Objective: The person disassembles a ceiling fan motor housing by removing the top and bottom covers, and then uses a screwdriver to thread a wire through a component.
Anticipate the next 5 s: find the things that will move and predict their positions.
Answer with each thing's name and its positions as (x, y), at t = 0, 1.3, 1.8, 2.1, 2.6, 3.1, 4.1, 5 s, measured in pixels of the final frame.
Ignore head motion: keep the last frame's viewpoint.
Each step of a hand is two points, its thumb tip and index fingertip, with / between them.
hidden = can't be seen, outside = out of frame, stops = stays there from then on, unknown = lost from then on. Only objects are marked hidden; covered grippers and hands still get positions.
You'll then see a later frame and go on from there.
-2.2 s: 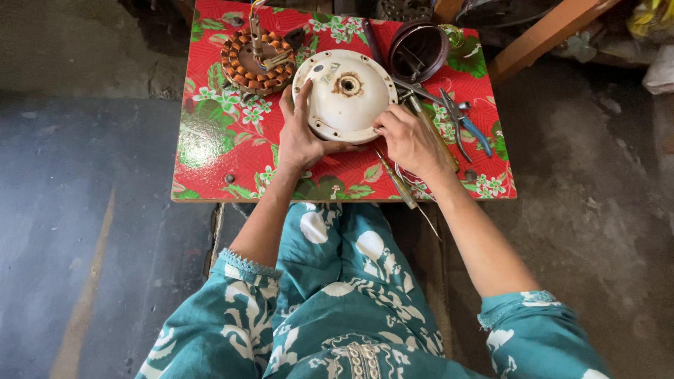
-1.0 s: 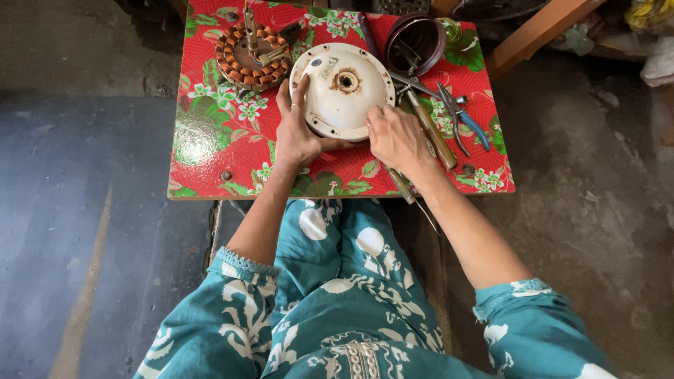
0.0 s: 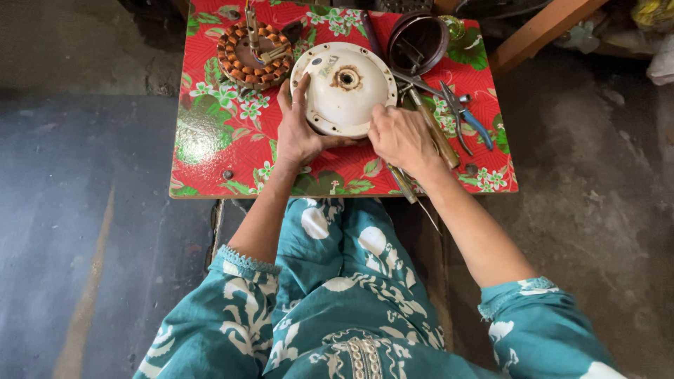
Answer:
right hand: (370, 121)/(381, 121) (382, 124)/(386, 120) (389, 118)/(377, 110) (375, 131)/(375, 120) (377, 122)/(381, 118) (377, 125)/(376, 117) (370, 120)/(380, 122) (375, 126)/(378, 121)

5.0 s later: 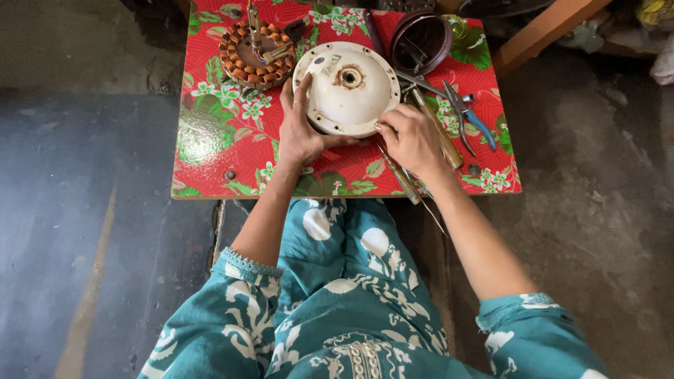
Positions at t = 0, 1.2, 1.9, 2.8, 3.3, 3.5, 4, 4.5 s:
right hand: (379, 125)/(382, 119) (375, 132)/(379, 122) (377, 133)/(371, 124) (376, 136)/(375, 128) (382, 144)/(378, 136) (382, 136)/(377, 129) (374, 140)/(380, 132) (371, 136)/(378, 129)

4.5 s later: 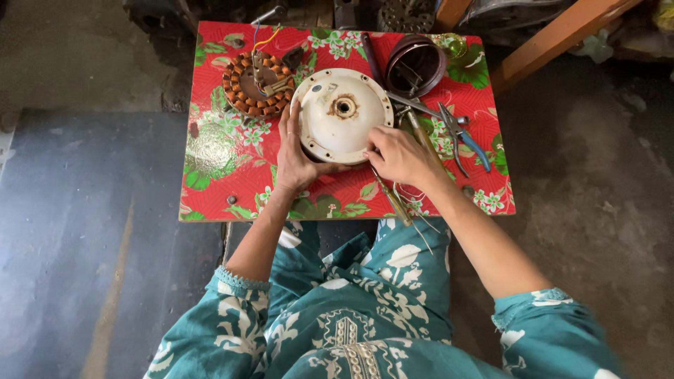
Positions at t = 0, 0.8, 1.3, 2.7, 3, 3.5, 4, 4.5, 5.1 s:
white round fan motor housing: (342, 116) (343, 115) (342, 114) (346, 126) (342, 127) (341, 123) (348, 125) (358, 117) (359, 119)
left hand: (347, 167)/(293, 98) (345, 167)/(290, 100) (343, 167)/(283, 100) (297, 132)/(295, 113) (328, 128)/(295, 109) (293, 125)/(307, 114) (302, 113)/(309, 106) (309, 92)/(323, 111) (303, 96)/(313, 93)
right hand: (367, 151)/(374, 144) (365, 149)/(366, 146) (413, 128)/(416, 124) (388, 112)/(398, 114) (384, 108)/(393, 115) (405, 92)/(386, 97) (392, 75)/(377, 103) (362, 80)/(393, 74) (394, 72)/(392, 81)

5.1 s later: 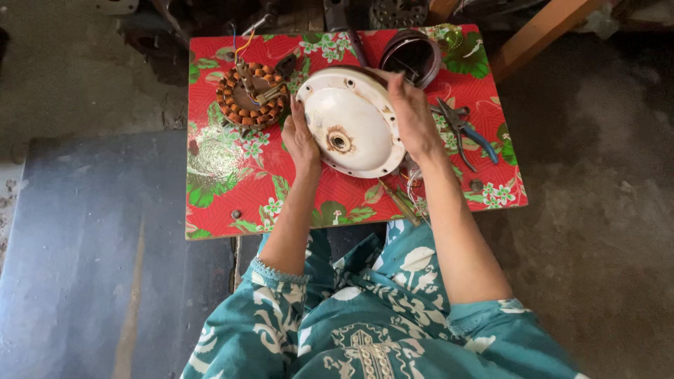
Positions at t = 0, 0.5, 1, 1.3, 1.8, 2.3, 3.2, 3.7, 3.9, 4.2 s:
white round fan motor housing: (351, 121) (352, 130) (353, 137) (351, 136) (336, 135) (335, 132) (336, 133) (336, 122) stops
hammer with wooden handle: (428, 155) (428, 155) (428, 155) (428, 155) (423, 139) (411, 148) (413, 158) (419, 157) stops
left hand: (294, 104)/(305, 100) (307, 106)/(298, 125) (320, 144)/(295, 142) (343, 137)/(299, 127) (332, 131)/(279, 129) (332, 129)/(282, 131) (331, 129)/(283, 130) (332, 121)/(281, 133) stops
right hand: (378, 73)/(379, 81) (403, 81)/(400, 115) (396, 100)/(409, 113) (422, 113)/(423, 110) (416, 131)/(424, 120) (429, 122)/(417, 128) (419, 126)/(410, 140) (421, 129)/(415, 141) (419, 132)/(416, 143) (415, 133)/(411, 144)

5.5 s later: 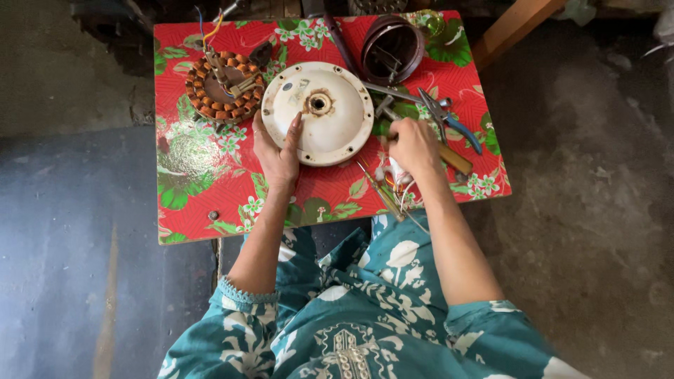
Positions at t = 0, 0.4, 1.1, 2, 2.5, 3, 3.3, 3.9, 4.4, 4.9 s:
white round fan motor housing: (317, 113) (319, 112) (319, 110) (318, 110) (310, 136) (312, 142) (311, 122) (315, 110) stops
hammer with wooden handle: (423, 138) (424, 137) (445, 95) (433, 118) (432, 124) stops
left hand: (298, 119)/(267, 106) (299, 119)/(265, 106) (301, 118)/(259, 106) (287, 119)/(264, 107) (272, 150)/(257, 135) (269, 153)/(257, 139) (268, 133)/(251, 123) (271, 119)/(256, 110) stops
right hand: (391, 143)/(389, 134) (413, 114)/(411, 108) (427, 85)/(442, 93) (413, 119)/(409, 112) (389, 112)/(396, 106) (378, 120)/(369, 108) (383, 123)/(379, 112) (394, 113)/(388, 104) stops

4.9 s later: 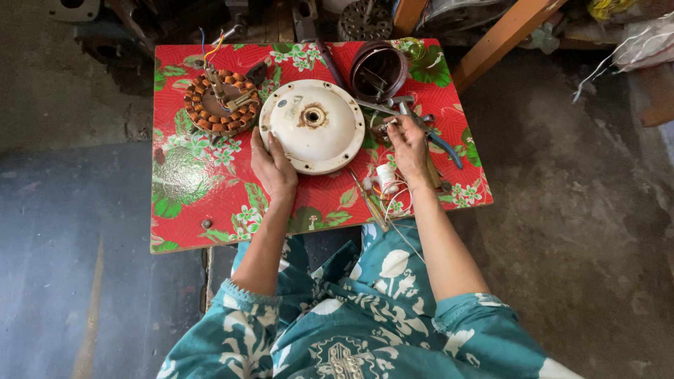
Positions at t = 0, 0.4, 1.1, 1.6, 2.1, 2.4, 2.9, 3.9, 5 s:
small metal screw: (390, 123) (392, 114) (380, 105) (366, 126) (356, 140) (357, 143) (354, 146) stops
left hand: (270, 136)/(255, 128) (265, 153)/(250, 139) (269, 143)/(251, 132) (276, 134)/(258, 123) stops
right hand: (387, 124)/(384, 119) (391, 116)/(388, 117) (390, 105)/(387, 113) (370, 130)/(368, 122) (356, 140)/(358, 136) (355, 143)/(355, 134) (363, 144)/(352, 142) (354, 141)/(353, 138) (375, 195)/(381, 159)

